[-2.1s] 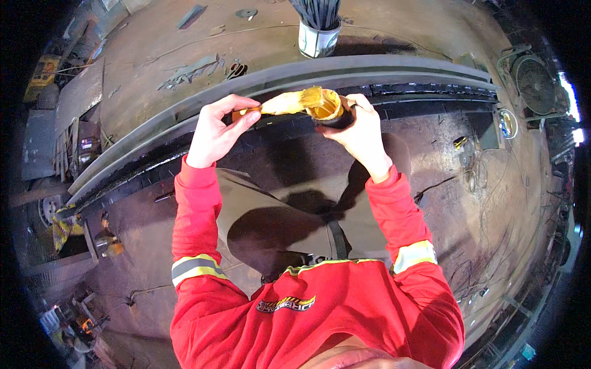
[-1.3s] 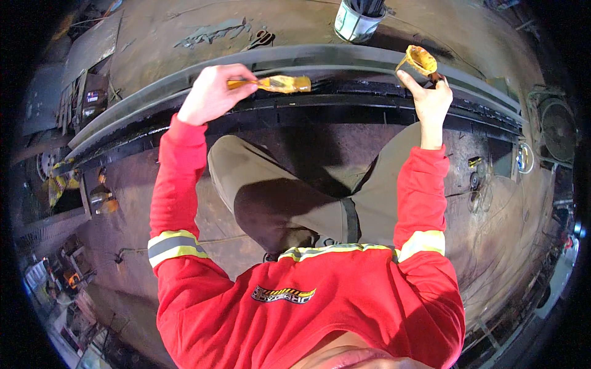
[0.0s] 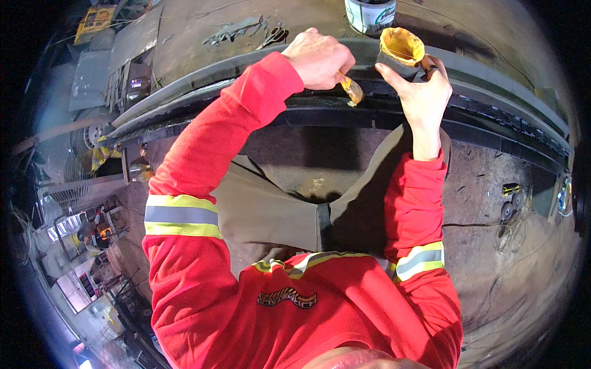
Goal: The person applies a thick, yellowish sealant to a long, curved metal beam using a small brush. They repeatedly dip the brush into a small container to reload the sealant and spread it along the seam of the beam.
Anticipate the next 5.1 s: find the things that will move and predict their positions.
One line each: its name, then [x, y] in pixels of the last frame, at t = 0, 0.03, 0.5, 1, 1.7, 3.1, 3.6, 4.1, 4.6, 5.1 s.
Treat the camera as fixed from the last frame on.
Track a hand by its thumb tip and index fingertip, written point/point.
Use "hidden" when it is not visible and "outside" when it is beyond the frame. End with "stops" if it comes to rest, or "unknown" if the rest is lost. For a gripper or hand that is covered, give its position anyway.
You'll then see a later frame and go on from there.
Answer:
small yellow-handled paintbrush: [349, 88] [348, 87] [283, 101] [242, 95] [238, 95] [350, 53] [304, 48] [280, 60] [185, 26] [221, 106]
small sealant container with yellow-coated rim: [400, 53] [401, 53] [400, 54] [400, 54] [402, 55] [371, 70] [369, 70] [379, 61] [376, 61] [393, 61]
left hand: [338, 78]/[334, 72] [334, 80]/[329, 73] [273, 84]/[273, 81] [228, 91]/[228, 89] [226, 95]/[227, 92] [322, 46]/[335, 35] [279, 52]/[277, 43] [255, 73]/[254, 64] [170, 61]/[168, 49] [208, 110]/[209, 106]
right hand: [379, 67]/[413, 52] [379, 66]/[413, 52] [380, 67]/[411, 53] [378, 67]/[408, 55] [383, 68]/[410, 55] [359, 87]/[379, 60] [359, 85]/[379, 61] [365, 80]/[395, 62] [362, 80]/[393, 68] [374, 76]/[398, 60]

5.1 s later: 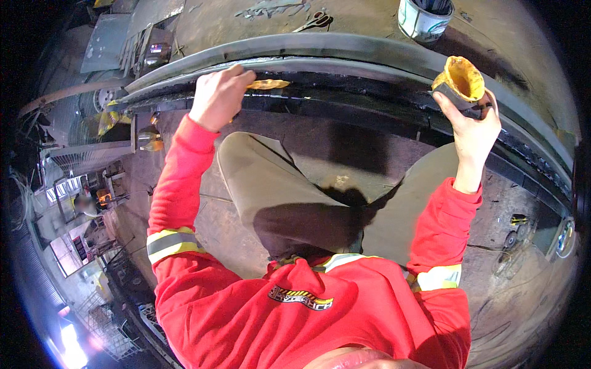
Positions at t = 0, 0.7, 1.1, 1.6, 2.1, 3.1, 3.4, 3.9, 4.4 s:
small yellow-handled paintbrush: [261, 84] [273, 88] [282, 85] [266, 76] [275, 79] [277, 78] [339, 84] [345, 78] [415, 109]
small sealant container with yellow-coated rim: [458, 83] [459, 82] [458, 83] [460, 82] [458, 82] [460, 82] [464, 83] [474, 86] [487, 90]
left hand: [245, 87]/[247, 82] [255, 95]/[257, 91] [265, 86]/[270, 82] [253, 71]/[258, 68] [259, 72]/[264, 66] [258, 74]/[263, 64] [332, 76]/[332, 68] [335, 64]/[334, 61] [408, 98]/[404, 93]
right hand: [438, 93]/[461, 83] [438, 93]/[462, 82] [438, 93]/[461, 81] [440, 92]/[463, 81] [438, 92]/[461, 81] [438, 92]/[462, 79] [441, 93]/[465, 81] [452, 95]/[478, 85] [467, 95]/[495, 91]

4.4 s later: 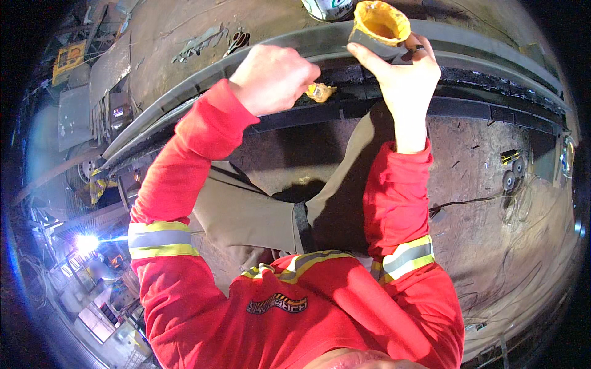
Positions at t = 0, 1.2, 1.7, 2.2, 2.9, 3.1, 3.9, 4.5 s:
small yellow-handled paintbrush: [315, 90] [329, 96] [313, 39] [282, 48] [153, 14] [198, 1] [291, 80] [335, 88]
small sealant container with yellow-coated rim: [379, 30] [386, 37] [352, 53] [353, 50] [363, 43] [363, 43] [396, 40] [393, 41]
left hand: [302, 84]/[297, 81] [310, 100]/[303, 90] [286, 40]/[293, 21] [252, 58]/[254, 45] [128, 59]/[136, 40] [155, 47]/[159, 34] [269, 86]/[270, 76] [302, 91]/[307, 87]
right hand: [354, 48]/[391, 27] [366, 53]/[398, 33] [340, 76]/[361, 39] [340, 70]/[364, 37] [347, 65]/[377, 37] [349, 64]/[378, 38] [376, 56]/[413, 36] [373, 58]/[411, 38]

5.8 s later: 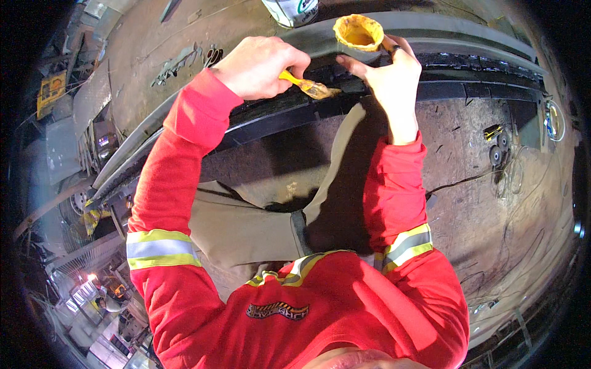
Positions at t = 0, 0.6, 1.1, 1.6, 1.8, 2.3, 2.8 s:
small yellow-handled paintbrush: [307, 86] [313, 74] [343, 80] [325, 86] [356, 69] [336, 87] [358, 63]
small sealant container with yellow-coated rim: [358, 41] [392, 46] [428, 59] [443, 94] [454, 122] [533, 228] [511, 98]
left hand: [286, 80]/[290, 71] [297, 73]/[298, 66] [330, 76]/[320, 72] [313, 73]/[310, 66] [345, 61]/[340, 51] [335, 69]/[344, 60] [342, 57]/[343, 48]
right hand: [341, 60]/[370, 33] [370, 61]/[399, 44] [401, 68]/[430, 59] [416, 97]/[441, 88] [421, 124]/[462, 109] [519, 223]/[535, 214] [497, 100]/[512, 90]

